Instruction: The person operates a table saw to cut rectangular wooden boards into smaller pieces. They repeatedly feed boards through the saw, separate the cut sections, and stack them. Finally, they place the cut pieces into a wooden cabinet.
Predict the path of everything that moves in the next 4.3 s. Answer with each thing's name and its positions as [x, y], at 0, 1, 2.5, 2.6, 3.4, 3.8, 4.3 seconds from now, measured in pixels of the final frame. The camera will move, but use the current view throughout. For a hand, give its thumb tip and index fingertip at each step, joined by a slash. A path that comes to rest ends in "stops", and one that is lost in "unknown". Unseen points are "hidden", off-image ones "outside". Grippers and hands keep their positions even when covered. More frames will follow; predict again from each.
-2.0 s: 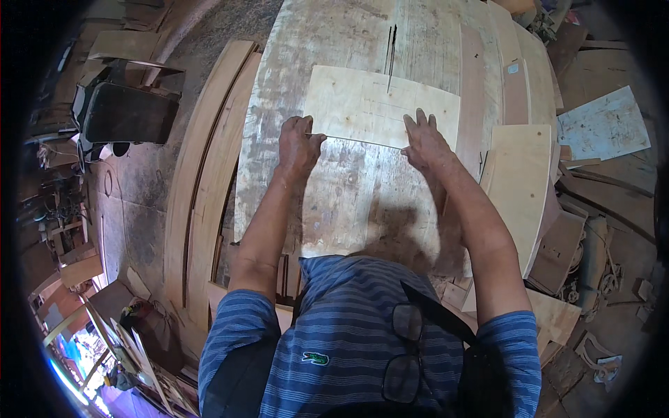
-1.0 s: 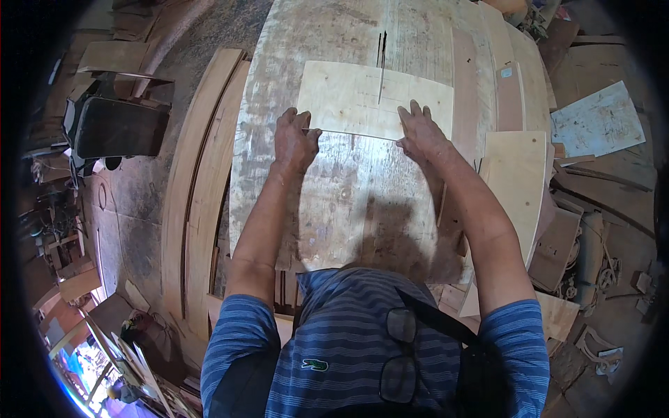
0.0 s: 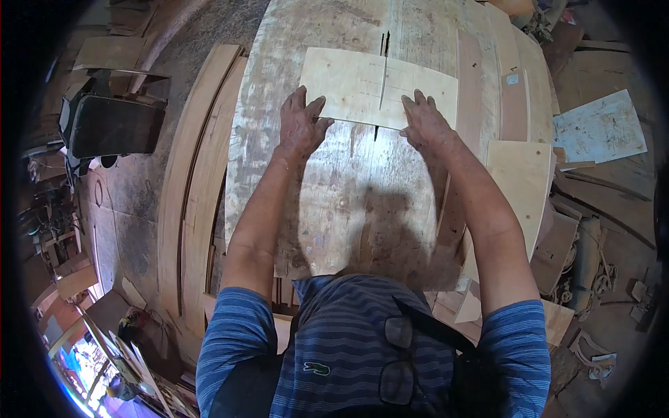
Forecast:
pale square plywood piece with pencil marks: [419, 96] [414, 84] [410, 40] [416, 40] [621, 213] [543, 384] [524, 348]
pale square plywood piece: [342, 86] [339, 73] [319, 52] [321, 53] [336, 45] stops
left hand: [330, 122]/[321, 99] [327, 108]/[319, 88] [310, 95]/[297, 78] [310, 96]/[297, 79] [293, 77]/[279, 71] [424, 238]/[435, 213] [494, 363]/[516, 349]
right hand: [406, 131]/[406, 98] [405, 120]/[403, 86] [392, 2]/outside outside unknown

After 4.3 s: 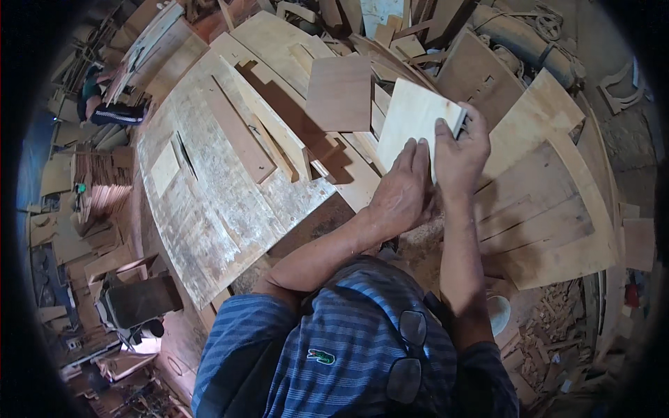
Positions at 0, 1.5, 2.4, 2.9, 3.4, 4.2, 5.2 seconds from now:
pale square plywood piece with pencil marks: [416, 125] [331, 110] [358, 59] [368, 71] [378, 27] [386, 20] [322, 55]
reddish-brown plywood panel: [340, 94] [331, 107] [369, 62] [361, 66] [373, 24] [386, 18] [318, 58]
left hand: [435, 190]/[418, 140] [313, 103]/[309, 110] [373, 78]/[356, 72] [365, 61]/[344, 56] [367, 36]/[344, 40] [383, 36]/[379, 35] [313, 70]/[292, 79]
right hand: [439, 117]/[455, 101] [524, 171]/[526, 164] [402, 107]/[395, 104] [403, 83]/[401, 82] [410, 22]/[398, 16] outside [351, 43]/[333, 45]

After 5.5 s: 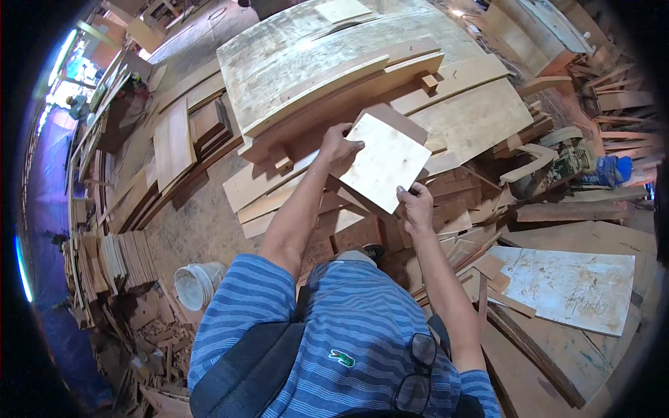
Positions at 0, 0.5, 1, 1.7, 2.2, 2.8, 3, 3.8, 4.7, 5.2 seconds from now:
pale square plywood piece with pencil marks: [382, 162] [381, 169] [435, 190] [439, 186] [436, 215] [432, 222] [438, 230] [481, 294] [489, 326] [474, 328]
long pale plywood board: [314, 92] [314, 92] [319, 56] [424, 159] [445, 203] [444, 211] [450, 222] [495, 295] [501, 328] [483, 325]
left hand: [362, 144]/[355, 126] [343, 93]/[331, 79] [289, 65]/[277, 67] [376, 142]/[383, 135] [404, 193]/[401, 168] [400, 195]/[404, 173] [408, 200]/[415, 179] [477, 260]/[489, 241] [485, 319]/[495, 307] [470, 318]/[470, 316]
right hand: [398, 188]/[402, 183] [397, 193]/[399, 186] [446, 228]/[451, 215] [467, 224]/[470, 206] [462, 243]/[482, 228] [449, 256]/[466, 245] [449, 265]/[469, 258] [473, 318]/[485, 318] unknown

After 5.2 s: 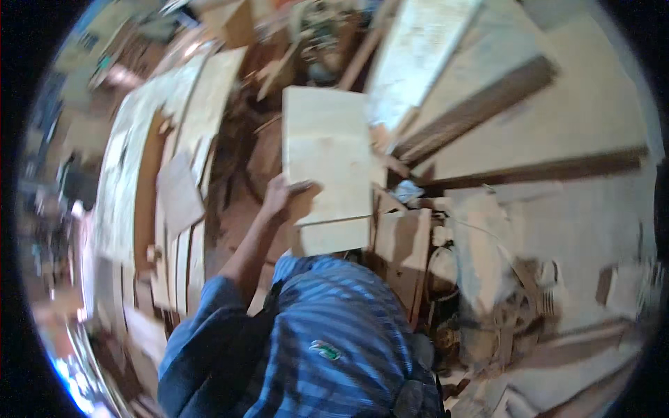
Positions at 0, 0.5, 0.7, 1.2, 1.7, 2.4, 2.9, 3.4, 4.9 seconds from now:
pale square plywood piece with pencil marks: [328, 178] [304, 170] [258, 196] [244, 297] [247, 363] [199, 351] [208, 369] [190, 372] [95, 240]
long pale plywood board: [328, 167] [298, 157] [263, 182] [244, 298] [246, 360] [195, 345] [203, 364] [187, 368] [97, 231]
left hand: [306, 179]/[312, 177] [292, 187]/[289, 176] [254, 213]/[246, 204] [244, 307]/[243, 303] [247, 370]/[246, 371] [202, 357]/[199, 358] [210, 375]/[209, 377] [193, 379]/[197, 382] [94, 242]/[93, 243]

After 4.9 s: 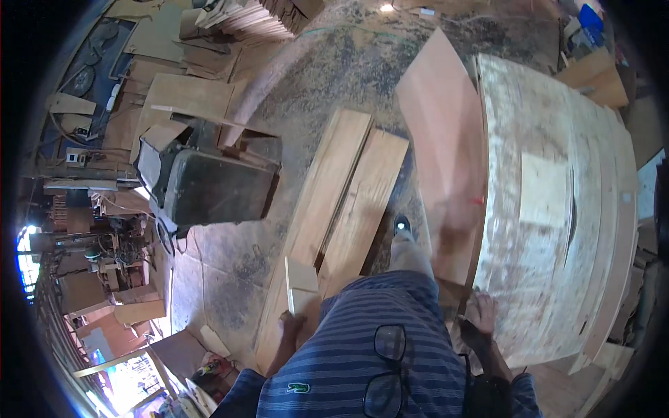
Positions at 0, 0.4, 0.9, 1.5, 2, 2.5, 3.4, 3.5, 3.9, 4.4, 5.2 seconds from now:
pale square plywood piece with pencil marks: [303, 311] [298, 258] [294, 135] [310, 40] outside outside outside outside outside outside hidden
long pale plywood board: [302, 293] [300, 239] [298, 123] [316, 35] outside outside outside outside outside outside hidden
left hand: [305, 318]/[294, 315] [303, 271]/[290, 268] [293, 143]/[282, 143] [307, 43]/[297, 41] outside outside outside outside outside outside unknown
right hand: [463, 316]/[470, 298] [484, 95]/[504, 82] [488, 106]/[513, 102] [486, 143]/[514, 143] [495, 48]/[508, 50] [444, 29]/[449, 35] [559, 30]/[562, 34] [557, 31]/[560, 34] [571, 41]/[575, 48] unknown

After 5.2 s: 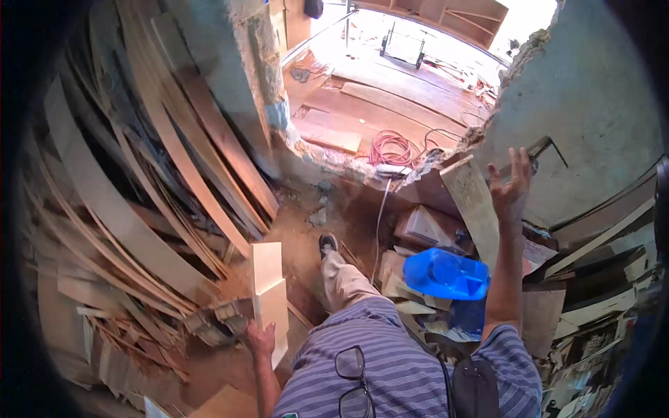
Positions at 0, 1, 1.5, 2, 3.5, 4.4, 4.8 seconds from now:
pale square plywood piece with pencil marks: [272, 311] [295, 78] [315, 89] [324, 81] [407, 28] [473, 43] [474, 41]
long pale plywood board: [270, 299] [301, 69] [319, 83] [328, 79] [406, 26] [473, 43] [473, 39]
left hand: [272, 326]/[259, 323] [289, 84]/[282, 80] [310, 88]/[304, 85] [323, 80]/[317, 78] [405, 25]/[402, 25] [468, 38]/[467, 41] [461, 31]/[465, 37]
right hand: [494, 166]/[513, 149] [501, 92]/[525, 100] [508, 102]/[528, 106] [533, 172]/[541, 192] [460, 80]/[464, 85] [480, 48]/[483, 53] [481, 46]/[484, 49]

